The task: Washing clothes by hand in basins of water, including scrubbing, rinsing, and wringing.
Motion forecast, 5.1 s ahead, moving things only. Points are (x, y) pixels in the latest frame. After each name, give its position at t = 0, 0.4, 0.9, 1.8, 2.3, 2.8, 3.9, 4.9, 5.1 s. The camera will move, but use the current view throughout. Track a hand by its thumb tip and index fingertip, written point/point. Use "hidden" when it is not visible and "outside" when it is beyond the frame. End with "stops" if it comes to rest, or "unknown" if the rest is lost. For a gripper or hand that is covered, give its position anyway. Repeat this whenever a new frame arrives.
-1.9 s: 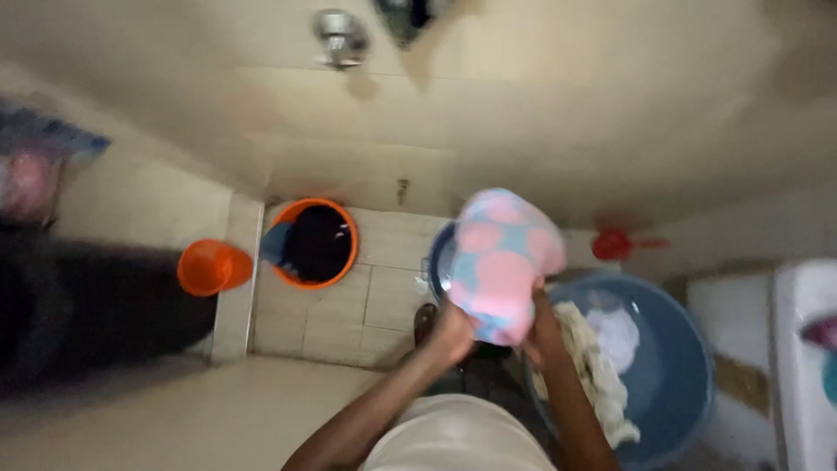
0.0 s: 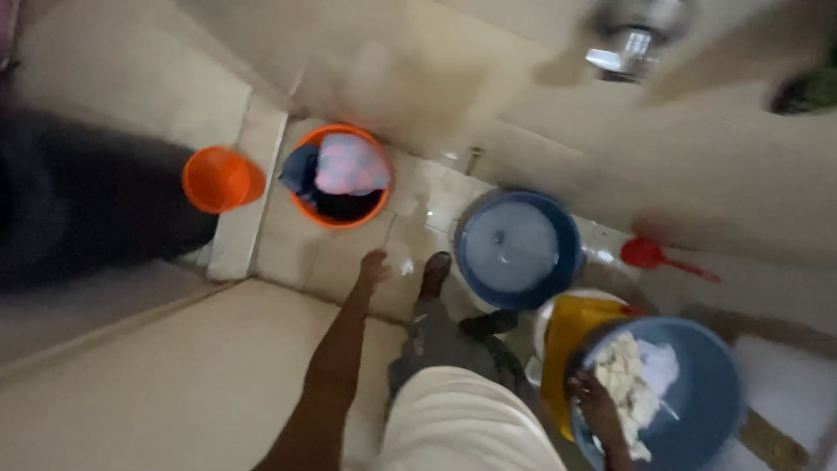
cream shorts: (623, 379) (623, 379) (638, 380) (764, 431) outside (684, 366) (629, 356) (802, 447) (743, 416)
pale lilac-white garment: (658, 364) (658, 364) (658, 364) (663, 368) (636, 413) (613, 413) stops
twisted off-white garment: hidden (633, 411) (637, 403) (647, 426) stops
left hand: (376, 242)/(380, 237) (465, 257)/(468, 261) (603, 346)/(597, 327) (698, 403)/(676, 379) (789, 417)/(765, 382) (615, 386)/(654, 374) (625, 336)/(605, 323) (750, 423)/(742, 404) (690, 409)/(691, 382)
right hand: (566, 386)/(569, 373) (596, 415)/(595, 408) (619, 413)/(644, 398) (645, 389)/(653, 391) (631, 412)/(630, 388) (605, 408)/(604, 398) (670, 360)/(667, 356) (769, 466)/(771, 446) (725, 441)/(730, 418)

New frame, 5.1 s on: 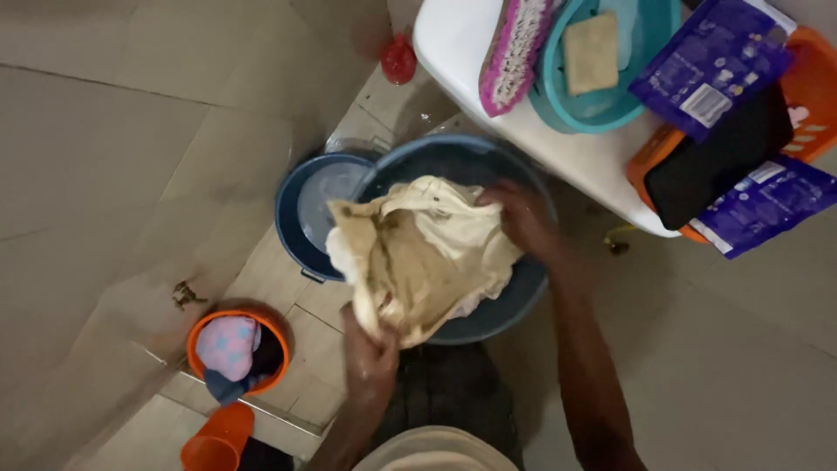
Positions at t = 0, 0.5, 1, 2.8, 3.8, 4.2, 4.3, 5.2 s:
cream shorts: (418, 259) (420, 246) (434, 254) (418, 222) (406, 276) (378, 373) (389, 331) (426, 334)
left hand: (387, 319)/(369, 292) (453, 216)/(446, 187) (445, 203)/(432, 176) (402, 269)/(383, 263) (299, 322)/(307, 294) (155, 350)/(208, 335) (211, 304)/(223, 300) (283, 337)/(307, 294)
right hand: (507, 214)/(479, 201) (464, 185)/(462, 170) (482, 179)/(466, 169) (479, 171)/(471, 166) (528, 247)/(516, 230) (678, 368)/(643, 354) (624, 314)/(597, 296) (543, 414)/(522, 368)

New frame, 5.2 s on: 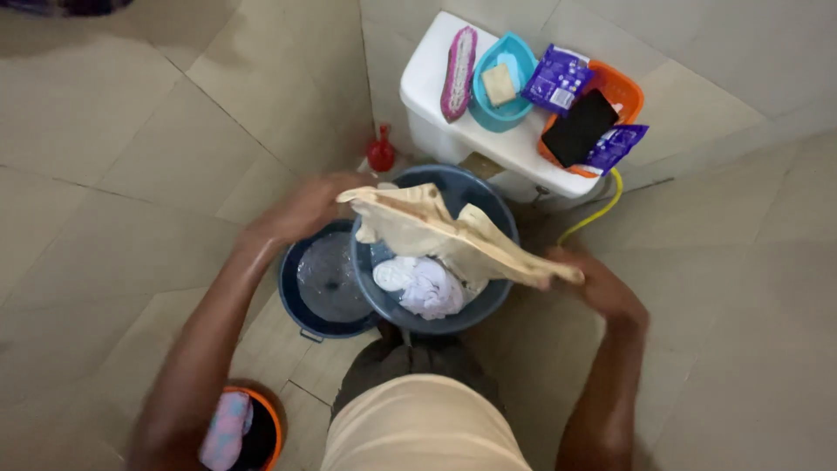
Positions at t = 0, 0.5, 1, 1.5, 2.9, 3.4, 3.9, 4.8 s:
cream shorts: (445, 233) (417, 231) (451, 210) (418, 229) (427, 254) (404, 220) (409, 214) (411, 251)
left hand: (362, 215)/(372, 201) (422, 197)/(421, 161) (428, 254)/(418, 209) (395, 211)/(393, 208) (416, 245)/(401, 239) (405, 203)/(393, 197) (391, 181)/(402, 173) (370, 193)/(386, 186)
right hand: (533, 298)/(513, 278) (458, 245)/(434, 234) (476, 193)/(477, 162) (452, 232)/(453, 214) (435, 245)/(456, 239) (412, 275)/(437, 207) (412, 276)/(427, 212) (430, 279)/(417, 281)

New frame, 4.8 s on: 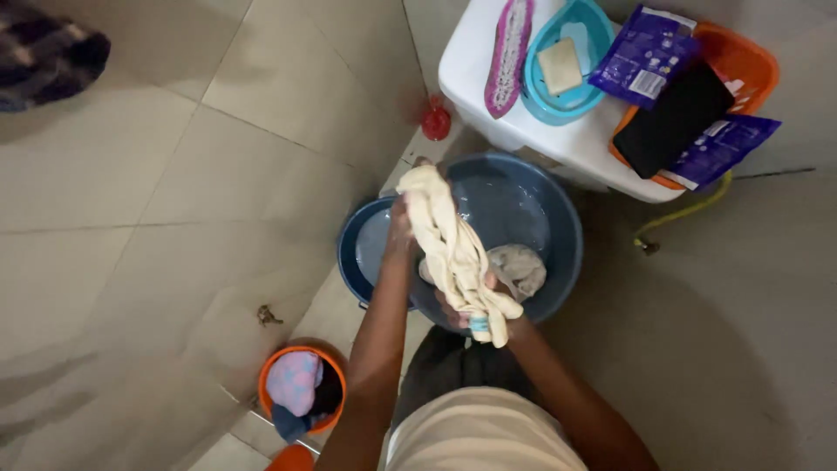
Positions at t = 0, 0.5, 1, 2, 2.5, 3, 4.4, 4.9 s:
cream shorts: (451, 251) (458, 253) (463, 237) (440, 263) (401, 335) (295, 454) (312, 407) (312, 407)
pale lilac-white garment: (478, 297) (478, 297) (478, 297) (478, 297) (478, 297) (478, 297) (472, 276) (465, 225)
left hand: (410, 184)/(428, 174) (473, 208)/(460, 195) (462, 209)/(427, 206) (334, 292)/(355, 271) (359, 378)/(376, 364) outside (444, 258)/(462, 262) (412, 255)/(408, 236)
right hand: (469, 289)/(455, 288) (449, 280)/(459, 260) (462, 273)/(474, 246) (440, 285)/(440, 275) (396, 369)/(385, 343) (437, 324)/(434, 316) (497, 275)/(494, 272) (548, 224)/(544, 219)

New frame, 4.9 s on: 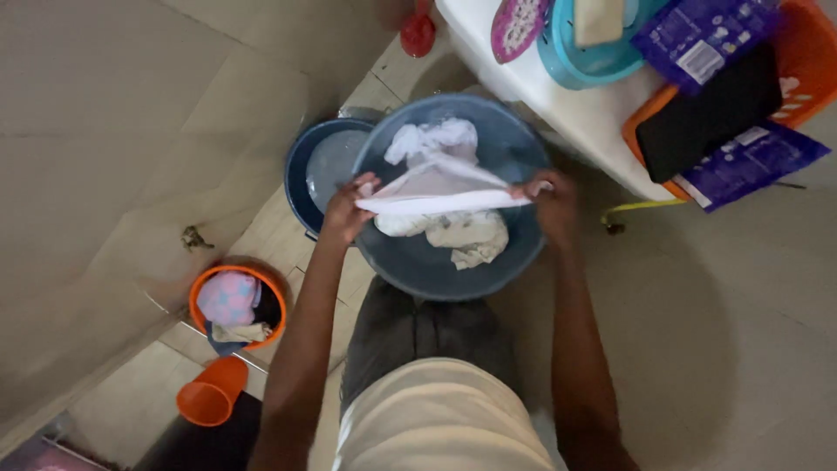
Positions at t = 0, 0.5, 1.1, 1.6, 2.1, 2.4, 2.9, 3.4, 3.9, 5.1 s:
pale lilac-white garment: (438, 177) (443, 147) (437, 164) (452, 159) (450, 184) (446, 170) (457, 179) (427, 208) (406, 182) (435, 210)
left hand: (371, 197)/(370, 174) (442, 188)/(435, 159) (415, 175)/(405, 165) (438, 169)/(449, 166) (433, 163)/(420, 160) (430, 193)/(421, 190) (403, 204)/(409, 197) (413, 178)/(418, 180) (384, 164)/(373, 172) (426, 165)/(437, 170)
right hand: (527, 191)/(525, 186) (466, 186)/(471, 167) (451, 204)/(441, 198) (421, 208)/(443, 201) (472, 180)/(481, 188) (488, 193)/(501, 182) (453, 191)/(457, 174) (384, 257)/(399, 229) (423, 169)/(440, 159) (454, 257)/(459, 235)

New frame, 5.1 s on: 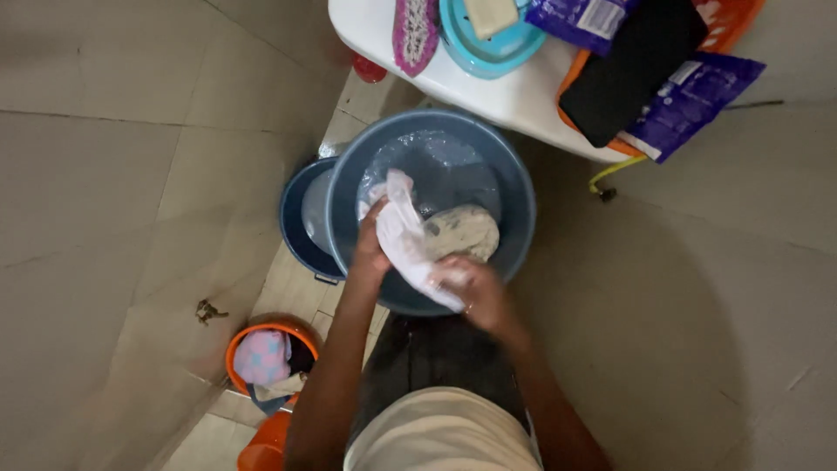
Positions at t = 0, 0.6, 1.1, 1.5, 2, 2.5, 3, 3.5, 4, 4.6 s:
pale lilac-white garment: (407, 238) (397, 240) (373, 274) (379, 264) (395, 241) (344, 282) (298, 293) (341, 316) (294, 382) (269, 366)
left hand: (391, 196)/(406, 196) (413, 276)/(374, 236) (359, 225)/(383, 204) (402, 246)/(397, 227) (400, 231)/(396, 222) (294, 324)/(306, 306) (206, 428)/(213, 383) (280, 404)/(266, 399) (256, 444)/(251, 453) (354, 372)/(357, 369)
right hand: (437, 280)/(437, 256) (390, 257)/(386, 252) (397, 273)/(373, 280) (383, 289)/(371, 269) (371, 282)/(391, 254) (338, 327)/(357, 299) (358, 308)/(348, 310) (426, 268)/(420, 269) (436, 264)/(428, 261) (480, 250)/(465, 236)

